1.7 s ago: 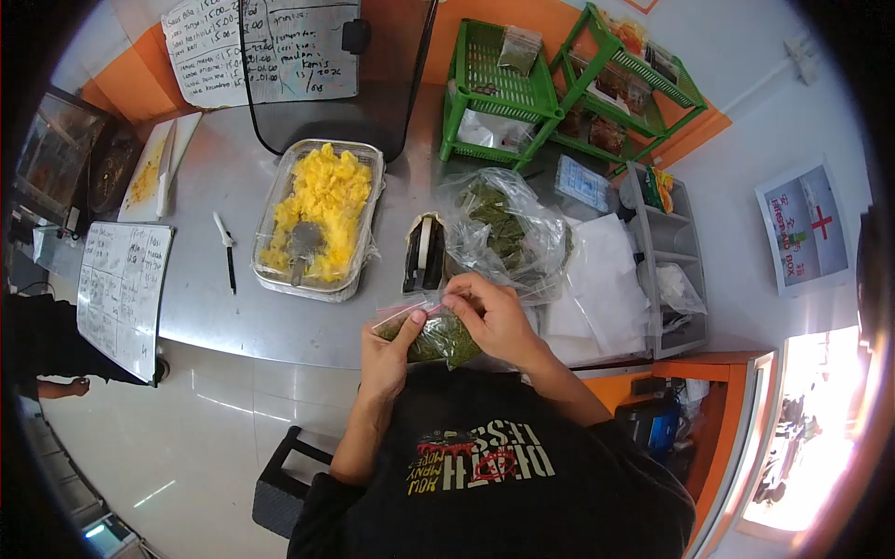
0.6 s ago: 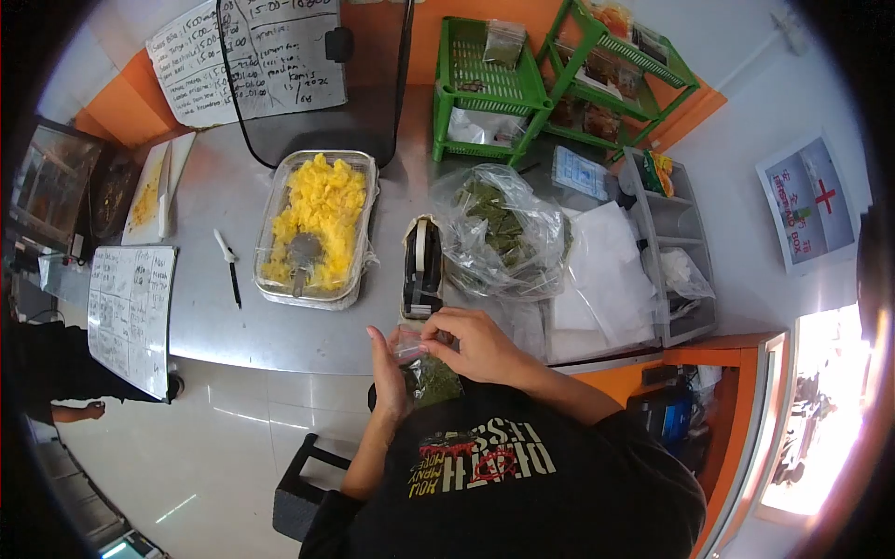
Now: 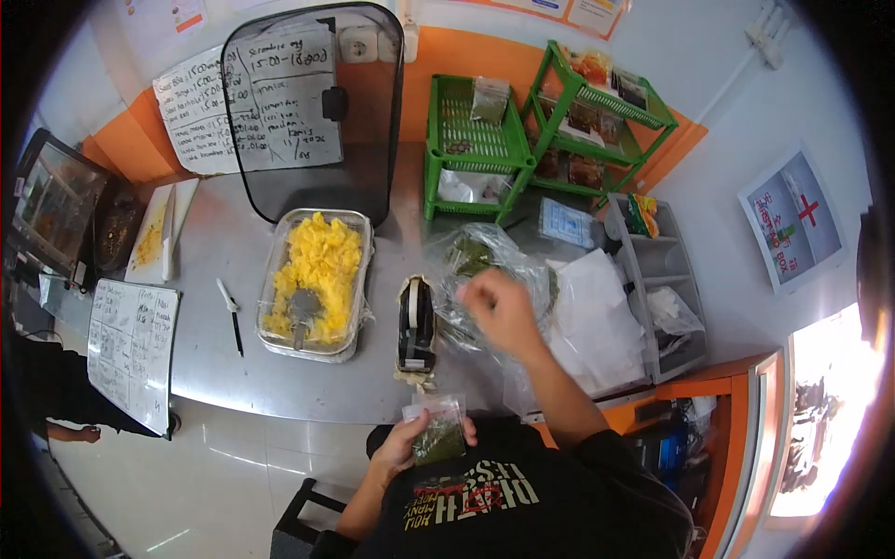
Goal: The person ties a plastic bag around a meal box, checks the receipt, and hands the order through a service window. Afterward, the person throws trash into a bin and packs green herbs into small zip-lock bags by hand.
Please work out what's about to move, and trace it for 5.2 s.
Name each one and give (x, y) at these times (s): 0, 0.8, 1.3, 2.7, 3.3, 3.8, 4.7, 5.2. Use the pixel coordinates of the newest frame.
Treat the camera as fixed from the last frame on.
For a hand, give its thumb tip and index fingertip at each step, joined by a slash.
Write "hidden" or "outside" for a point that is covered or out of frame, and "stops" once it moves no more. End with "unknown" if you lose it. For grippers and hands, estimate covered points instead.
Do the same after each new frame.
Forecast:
stack of small zip-lock herb bags: (438, 429) (436, 424) (435, 427) (403, 405) (418, 413) (428, 436) (427, 421) (429, 428)
left hand: (420, 413)/(462, 415) (416, 413)/(460, 400) (399, 413)/(459, 395) (390, 400)/(416, 371) (383, 392)/(434, 378) (420, 440)/(447, 397) (408, 411)/(447, 387) (386, 424)/(449, 391)
right hand: (456, 299)/(463, 300) (512, 249)/(513, 247) (463, 320)/(465, 313) (476, 267)/(481, 254) (489, 269)/(498, 266) (455, 310)/(458, 300) (489, 297)/(483, 292) (454, 334)/(453, 319)

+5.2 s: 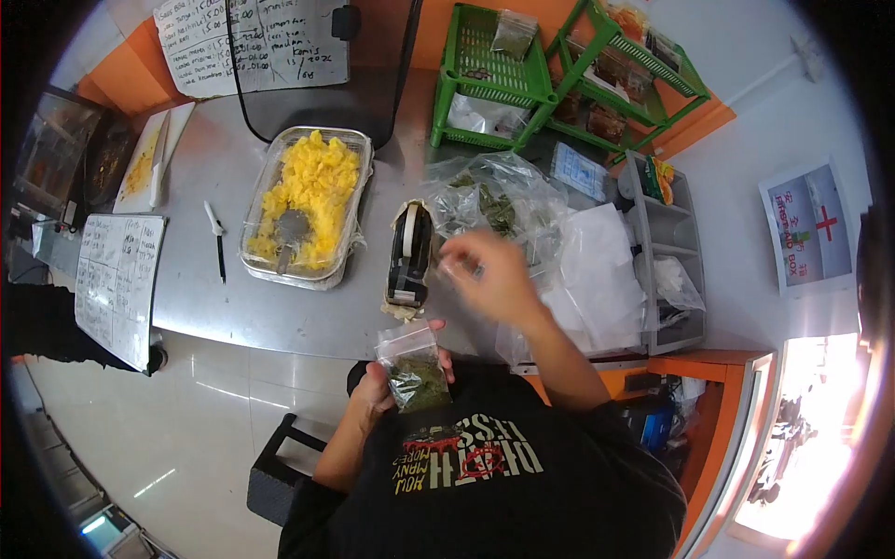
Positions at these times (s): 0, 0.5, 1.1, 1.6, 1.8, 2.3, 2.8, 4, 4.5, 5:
stack of small zip-lock herb bags: (414, 369) (415, 365) (416, 366) (419, 372) (414, 369) (415, 380) (418, 379) (419, 368) (438, 371) (487, 39)
left hand: (366, 361)/(439, 330) (385, 341)/(447, 327) (377, 341)/(447, 327) (379, 357)/(429, 339) (370, 359)/(435, 341) (371, 369)/(431, 348) (393, 391)/(453, 351) (413, 379)/(434, 338) (448, 386)/(455, 314) (426, 287)/(429, 245)
right hand: (452, 265)/(452, 249) (491, 225)/(492, 201) (525, 206)/(528, 201) (443, 335)/(439, 321) (427, 349)/(419, 324) (430, 360)/(419, 337) (533, 232)/(521, 221) (421, 350)/(415, 322) (448, 356)/(430, 331) (500, 29)/(497, 18)

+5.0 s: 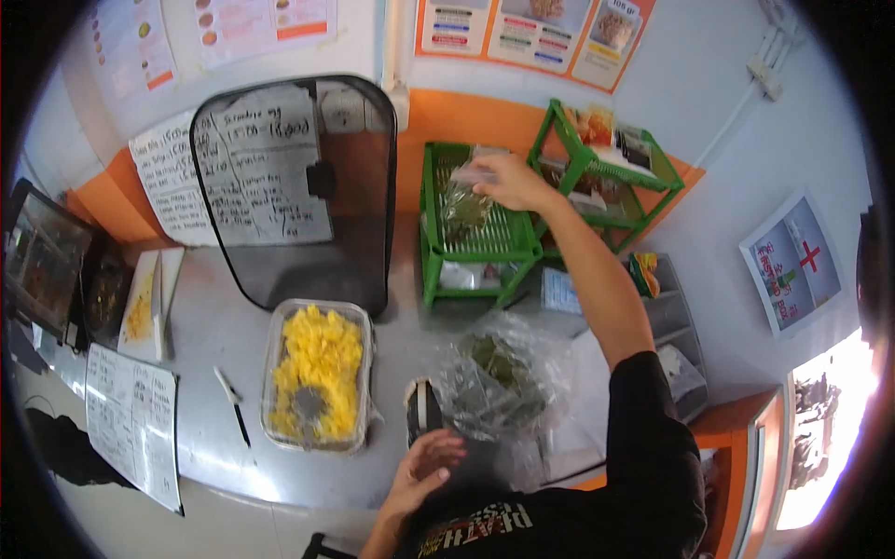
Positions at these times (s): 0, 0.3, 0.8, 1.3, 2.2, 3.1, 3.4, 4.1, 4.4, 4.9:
stack of small zip-lock herb bags: (466, 200) (450, 166) stops
stack of small zip-lock herb bags: hidden hidden hidden hidden (501, 413) (469, 515) (448, 511) (462, 483) (448, 507) (463, 512)
left hand: (450, 472)/(445, 431) (423, 447)/(423, 420) (426, 448)/(428, 422) (440, 461)/(438, 439) (508, 443)/(492, 427) (461, 513)/(485, 494) (434, 508)/(464, 480) (452, 480)/(454, 466) (447, 492)/(448, 485) (447, 502)/(471, 485)
right hand: (478, 189)/(472, 174) (457, 158)/(451, 139) (456, 199)/(456, 182) (492, 300)/(488, 298) (507, 426)/(512, 408) (510, 414)/(507, 400) (513, 407)/(514, 397) (476, 489)/(488, 478) (463, 504)/(465, 492) (482, 469)/(484, 465)

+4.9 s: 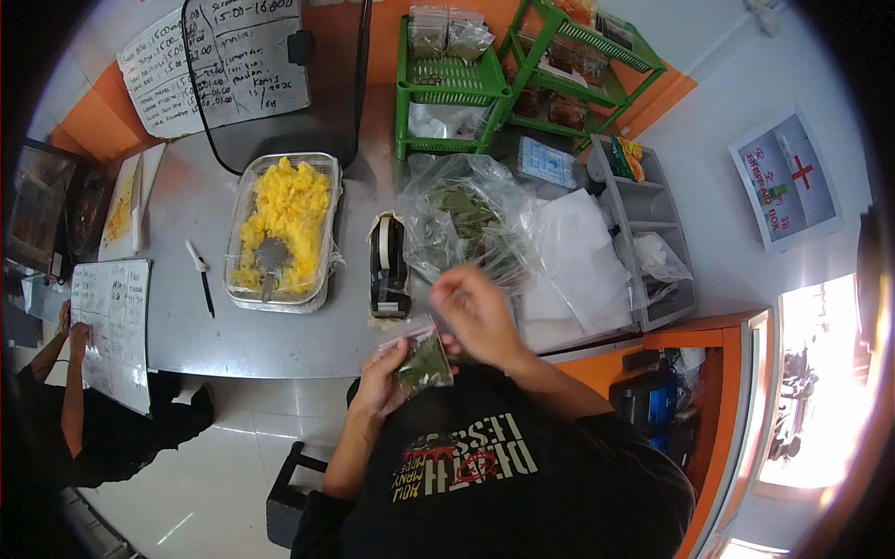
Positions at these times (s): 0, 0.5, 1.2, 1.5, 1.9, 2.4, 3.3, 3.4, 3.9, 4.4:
stack of small zip-lock herb bags: (421, 358) (421, 388) (401, 330) (407, 353) (414, 367) (402, 349) (411, 372) (402, 363) (403, 327) (409, 378)
left hand: (402, 338)/(432, 325) (408, 400)/(458, 368) (370, 313)/(415, 301) (344, 336)/(426, 316) (379, 359)/(438, 332) (354, 319)/(419, 314) (401, 370)/(432, 328) (390, 361)/(420, 319) (350, 325)/(404, 289) (354, 366)/(427, 324)
right hand: (442, 293)/(444, 288) (449, 212)/(439, 191) (474, 263)/(471, 260) (414, 317)/(414, 300) (452, 202)/(456, 194) (454, 275)/(454, 268) (464, 205)/(466, 198) (473, 196)/(477, 192) (431, 290)/(432, 281) (455, 193)/(466, 183)

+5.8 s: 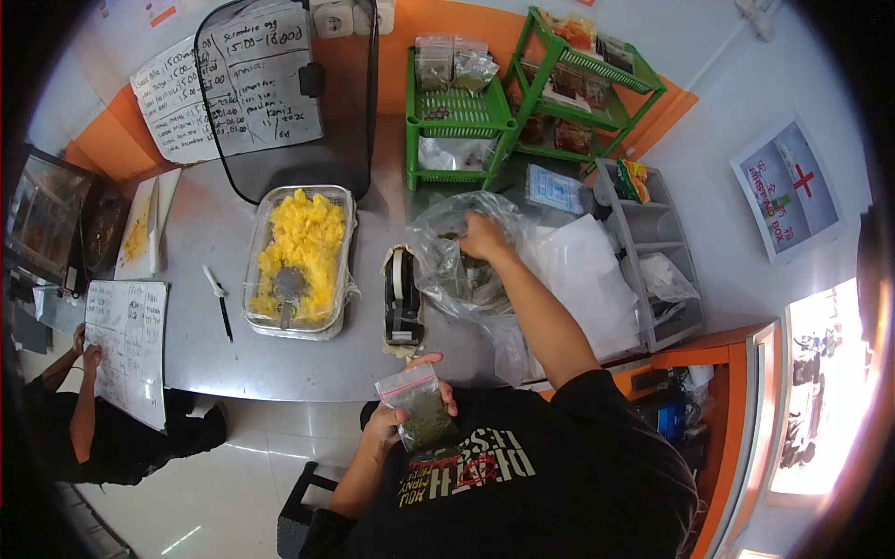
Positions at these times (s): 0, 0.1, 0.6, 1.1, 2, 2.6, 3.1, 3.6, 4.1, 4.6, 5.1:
stack of small zip-lock herb bags: (418, 408) (415, 404) (447, 356) (430, 354) (434, 456) (418, 416) (416, 375) (419, 388) (416, 394) (419, 409) (439, 407)
left hand: (399, 417)/(437, 355) (398, 413)/(435, 354) (409, 397)/(427, 352) (366, 419)/(377, 364) (382, 486)/(409, 414) (391, 417)/(421, 362) (402, 358)/(411, 319) (411, 379)/(410, 333) (407, 399)/(406, 346) (371, 414)/(410, 345) (439, 409)/(422, 315)
right hand: (460, 238)/(469, 218) (457, 245)/(471, 221) (495, 226)/(499, 219) (409, 350)/(410, 332) (439, 329)/(435, 306) (491, 242)/(494, 230) (460, 299)/(470, 287) (435, 373)/(420, 353) (424, 367)/(412, 355) (406, 394)/(402, 382) (424, 385)/(409, 368)

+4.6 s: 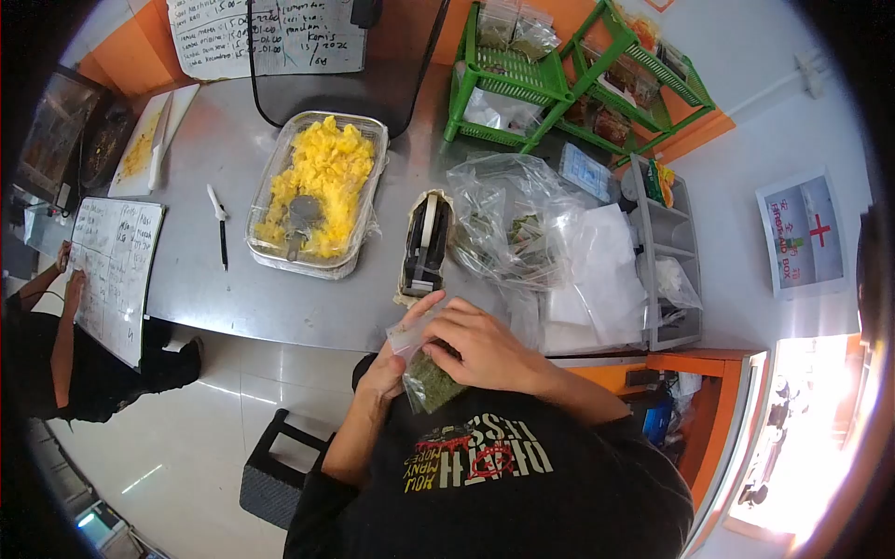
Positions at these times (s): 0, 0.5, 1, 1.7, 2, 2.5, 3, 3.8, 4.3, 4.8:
stack of small zip-lock herb bags: (428, 368) (451, 369) (523, 57) stops
small zip-lock bags of green leaves: hidden hidden hidden hidden hidden (531, 235) (490, 211) (478, 276) (440, 313) (463, 287)
left hand: (395, 367)/(437, 296) (465, 369)/(459, 265) (433, 257)/(419, 211) (402, 231)/(398, 207) (397, 248)/(392, 225) (521, 291)/(516, 262) (488, 300)/(490, 273) (461, 282)/(477, 272) (441, 297)/(450, 289) (453, 281)/(453, 257)
right hand: (431, 349)/(428, 335) (455, 341)/(440, 320) (547, 35)/(546, 24) (533, 66)/(535, 62) (547, 83)/(551, 81) (532, 252)/(534, 237) (486, 212)/(495, 193) (490, 253)/(491, 259) (479, 226)/(484, 210) (485, 273)/(492, 241)

